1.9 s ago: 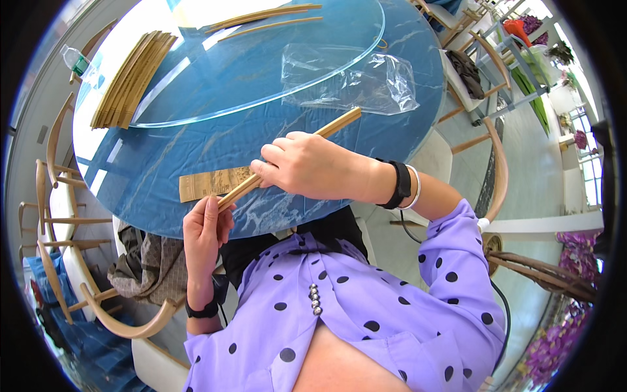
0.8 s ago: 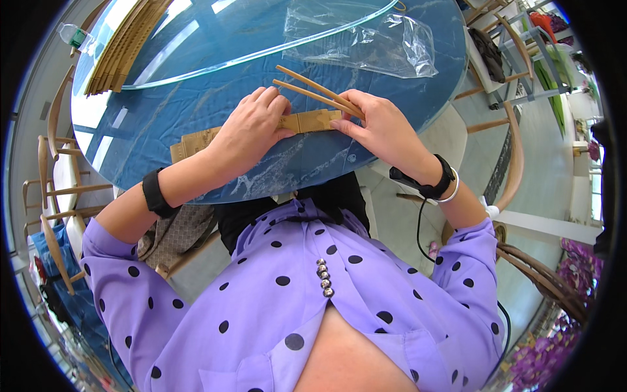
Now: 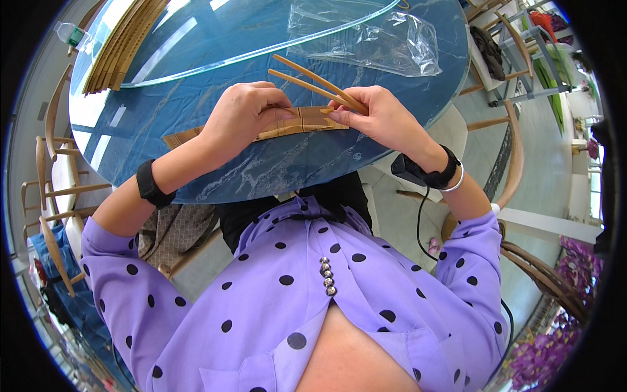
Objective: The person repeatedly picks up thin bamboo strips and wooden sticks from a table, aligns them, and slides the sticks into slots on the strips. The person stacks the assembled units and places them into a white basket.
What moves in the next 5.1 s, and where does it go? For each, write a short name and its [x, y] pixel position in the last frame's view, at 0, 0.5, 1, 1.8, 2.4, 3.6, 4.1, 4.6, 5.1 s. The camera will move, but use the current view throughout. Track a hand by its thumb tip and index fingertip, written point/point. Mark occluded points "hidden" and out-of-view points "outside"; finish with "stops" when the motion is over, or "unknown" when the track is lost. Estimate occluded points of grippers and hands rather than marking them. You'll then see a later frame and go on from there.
pair of wooden chopsticks: [349, 104] [347, 100] [323, 127] [318, 128] [375, 135] [339, 141] [330, 142] [324, 147] [304, 147]
gold paper chopstick sleeve: [269, 125] [247, 116] [228, 159] [227, 143] [217, 142] [203, 122] [208, 114] [206, 117] [185, 122]
left hand: [287, 118]/[282, 112] [290, 119]/[284, 96] [298, 184]/[290, 143] [297, 167]/[290, 143] [280, 157]/[268, 125] [230, 130]/[254, 120] [232, 123]/[248, 106] [245, 126]/[260, 113] [214, 131]/[228, 116]
right hand: [331, 116]/[334, 115] [326, 117]/[327, 112] [309, 164]/[301, 164] [297, 154]/[302, 152] [370, 147]/[377, 120] [328, 152]/[336, 126] [320, 154]/[327, 129] [316, 158]/[322, 131] [361, 177]/[363, 153]

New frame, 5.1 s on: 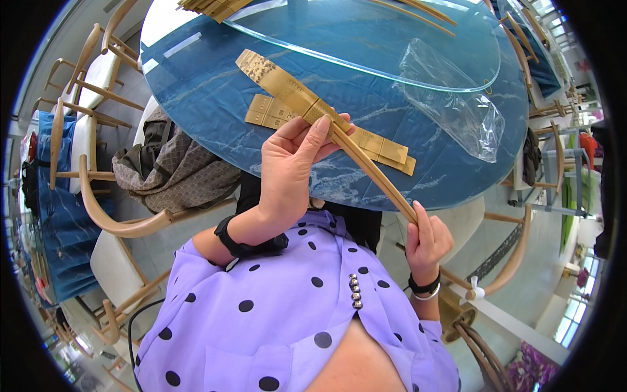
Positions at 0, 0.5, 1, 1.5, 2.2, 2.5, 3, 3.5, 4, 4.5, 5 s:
pair of wooden chopsticks: [372, 171] [371, 172] [372, 173] [376, 177] [386, 187] [392, 195] [399, 202] [410, 211] [418, 220] hidden hidden
gold paper chopstick sleeve: [294, 93] [294, 100] [293, 103] [294, 105] [301, 113] [306, 117] [315, 122] [324, 132] [332, 139] [339, 145] [337, 145]
left hand: [322, 119]/[336, 112] [312, 113]/[327, 107] [312, 117]/[327, 109] [312, 118]/[327, 111] [304, 113]/[322, 108] [310, 119]/[328, 113] [318, 125]/[333, 120] [321, 126]/[337, 123] [317, 127]/[334, 122] [316, 124]/[332, 119] [306, 117]/[325, 114]

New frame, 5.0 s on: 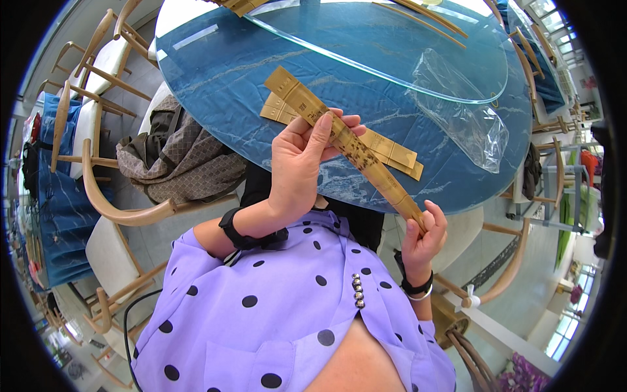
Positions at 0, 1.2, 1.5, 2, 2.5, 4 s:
gold paper chopstick sleeve: [351, 145] [348, 140] [351, 145] [345, 137] [335, 137] outside
left hand: [324, 115]/[341, 114] [302, 98]/[329, 98] [309, 107]/[334, 108] [317, 103]/[345, 102] [316, 101]/[337, 101] outside
right hand: [407, 217]/[429, 201] [428, 215]/[421, 226] [425, 216]/[416, 218] [383, 210]/[381, 221] [365, 225]/[371, 210] [362, 213]/[368, 198]

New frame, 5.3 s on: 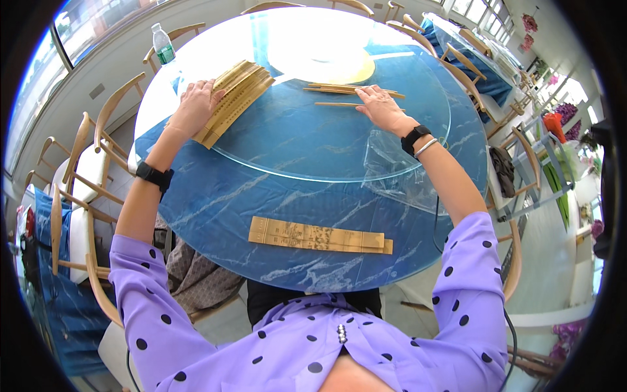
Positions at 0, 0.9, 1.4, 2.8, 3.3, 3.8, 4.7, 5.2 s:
pair of wooden chopsticks: [357, 104] [347, 127] [353, 255] [398, 234] [397, 249] [391, 259] [391, 256] [415, 266]
gold paper chopstick sleeve: [316, 236] [316, 236] [316, 236] [319, 230] [313, 237] [304, 258] [303, 253] [296, 249]
left hand: [222, 91]/[210, 80] [272, 243]/[263, 215] [268, 242]/[289, 208] [340, 255]/[341, 240] [364, 268]/[376, 235] [368, 289]/[360, 258] [357, 278]/[360, 259] [354, 272]/[353, 249]
right hand: [358, 108]/[358, 90] [355, 133]/[358, 127] [344, 260]/[348, 248] [376, 233]/[385, 229] [377, 258]/[375, 254] [374, 276]/[365, 268] [370, 272]/[375, 263] [400, 271]/[415, 256]

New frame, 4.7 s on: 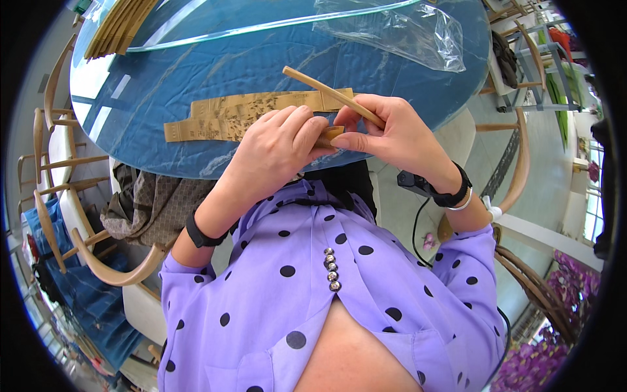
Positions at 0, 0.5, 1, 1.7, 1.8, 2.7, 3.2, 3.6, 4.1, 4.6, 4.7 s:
pair of wooden chopsticks: [362, 111] [406, 128] [411, 120] [368, 113] [370, 118] [367, 121] [415, 139] [417, 148] [393, 130] [351, 140] [349, 146]
gold paper chopstick sleeve: [253, 130] [243, 128] [240, 137] [254, 143] [255, 145] [253, 127] [252, 129] [253, 127] [247, 94] [215, 95] [215, 92]
left hand: [325, 153]/[322, 123] [318, 144]/[307, 109] [319, 145]/[308, 109] [330, 169]/[321, 123] [331, 177]/[323, 129] [323, 146]/[327, 123] [323, 150]/[331, 113] [325, 144]/[324, 111] [302, 132]/[271, 92] [258, 103]/[282, 125] [259, 105]/[280, 124]
right hand: [339, 141]/[347, 129] [384, 139]/[405, 116] [386, 135]/[403, 109] [344, 144]/[336, 140] [348, 151]/[340, 148] [342, 146]/[350, 141] [393, 148]/[416, 133] [389, 155]/[412, 137] [362, 137]/[381, 123] [325, 143]/[341, 122] [322, 147]/[338, 123]

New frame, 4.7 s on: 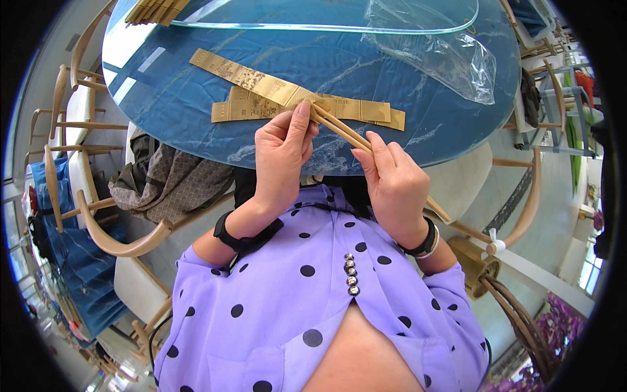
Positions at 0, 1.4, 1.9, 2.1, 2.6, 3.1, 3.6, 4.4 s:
pair of wooden chopsticks: [380, 157] [389, 157] [389, 157] [387, 155] [346, 125] [350, 128] [352, 128] [353, 132]
gold paper chopstick sleeve: [257, 81] [277, 69] [283, 64] [289, 63] [234, 55] [241, 61] [248, 65] [255, 78]
left hand: [302, 102]/[318, 124] [311, 94]/[324, 112] [320, 91]/[337, 106] [320, 89]/[339, 95] [250, 60]/[273, 56] [268, 75]/[290, 69] [290, 84]/[310, 80] [295, 90]/[310, 86]
right hand: [354, 153]/[373, 134] [365, 146]/[379, 131] [360, 145]/[377, 129] [359, 145]/[375, 129] [396, 181]/[403, 157] [418, 177]/[415, 182] stops

